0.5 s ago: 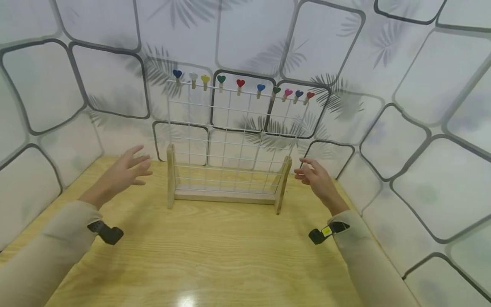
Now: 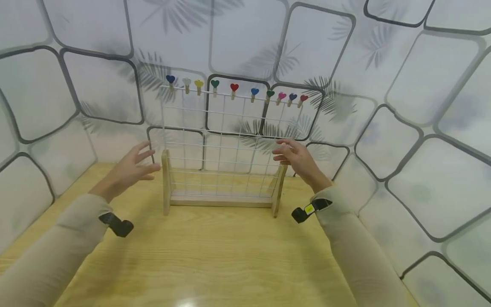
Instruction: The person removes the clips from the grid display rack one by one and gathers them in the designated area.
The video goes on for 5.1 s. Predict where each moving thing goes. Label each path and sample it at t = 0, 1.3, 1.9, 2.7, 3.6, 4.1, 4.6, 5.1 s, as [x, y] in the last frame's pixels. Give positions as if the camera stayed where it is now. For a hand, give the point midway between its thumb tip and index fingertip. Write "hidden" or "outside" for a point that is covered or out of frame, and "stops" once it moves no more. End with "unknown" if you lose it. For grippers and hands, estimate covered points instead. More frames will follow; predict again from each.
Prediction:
dark blue heart clip: [170, 81] [170, 81] [170, 81] hidden [170, 88] [205, 108] [241, 127] [268, 142]
left hand: [155, 152] [167, 153] [170, 154] [170, 154] [170, 154] [162, 150] stops
right hand: [277, 143] [218, 87] [180, 71] [167, 77] [170, 80] [205, 102] [240, 121] [267, 137]

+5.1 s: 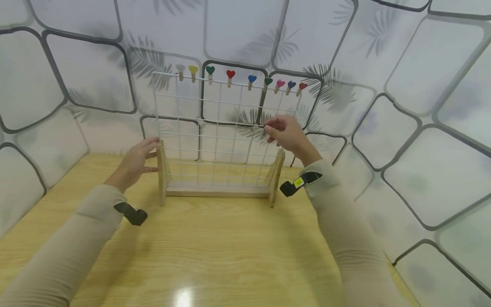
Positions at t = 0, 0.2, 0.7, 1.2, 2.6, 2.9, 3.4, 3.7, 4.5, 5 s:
dark blue heart clip: [265, 133] [273, 141] [290, 165] [302, 188] [304, 210] stops
right hand: [264, 128] [272, 137] [290, 160] [301, 184] [304, 202] [301, 187] [294, 150] [284, 123] [216, 79] [175, 65]

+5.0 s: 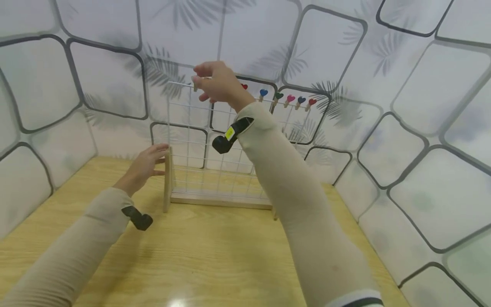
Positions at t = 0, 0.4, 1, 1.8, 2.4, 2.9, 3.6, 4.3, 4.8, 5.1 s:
white heart clip: [195, 86] [195, 87] [189, 80] [218, 211] [218, 211] [218, 211] [218, 211] [240, 193] [272, 185] [296, 187]
right hand: [192, 75] [192, 81] [188, 74] [227, 129] [226, 174] [221, 203] [219, 213] [239, 195] [270, 187] [293, 188]

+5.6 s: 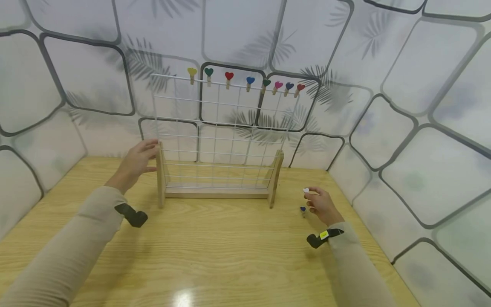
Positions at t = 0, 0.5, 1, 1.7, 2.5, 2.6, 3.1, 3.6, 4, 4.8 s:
white heart clip: [306, 191] [308, 203] [308, 208] stops
right hand: [304, 191] [308, 205] [307, 212] [308, 181] [264, 129] [260, 122] [235, 88] [199, 63] [188, 67] [191, 63]

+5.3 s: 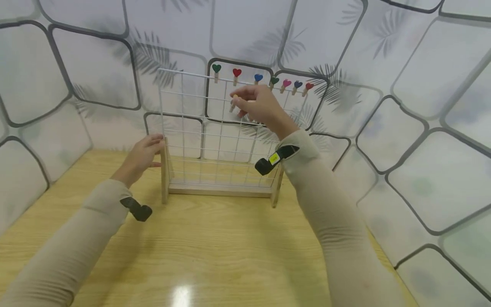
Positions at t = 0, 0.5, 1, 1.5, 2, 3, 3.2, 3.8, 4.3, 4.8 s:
yellow heart clip: [233, 103] [268, 140] [293, 170] [311, 193] [321, 208] [317, 212] stops
right hand: [231, 99] [267, 136] [291, 165] [310, 186] [319, 200] [316, 208] [317, 208] [311, 181] [293, 151] [274, 121]

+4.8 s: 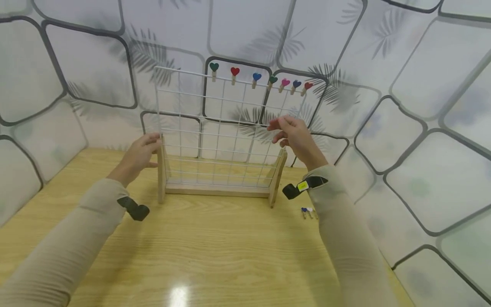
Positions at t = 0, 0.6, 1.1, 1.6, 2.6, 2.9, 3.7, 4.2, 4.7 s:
green heart clip: [214, 69] [214, 69] [214, 69] [214, 69] [226, 81] [249, 104] [292, 167] [311, 185] [321, 205]
right hand: [273, 121] [237, 84] [216, 60] [212, 62] [227, 77] [248, 101] [291, 164] [310, 182] [321, 200]

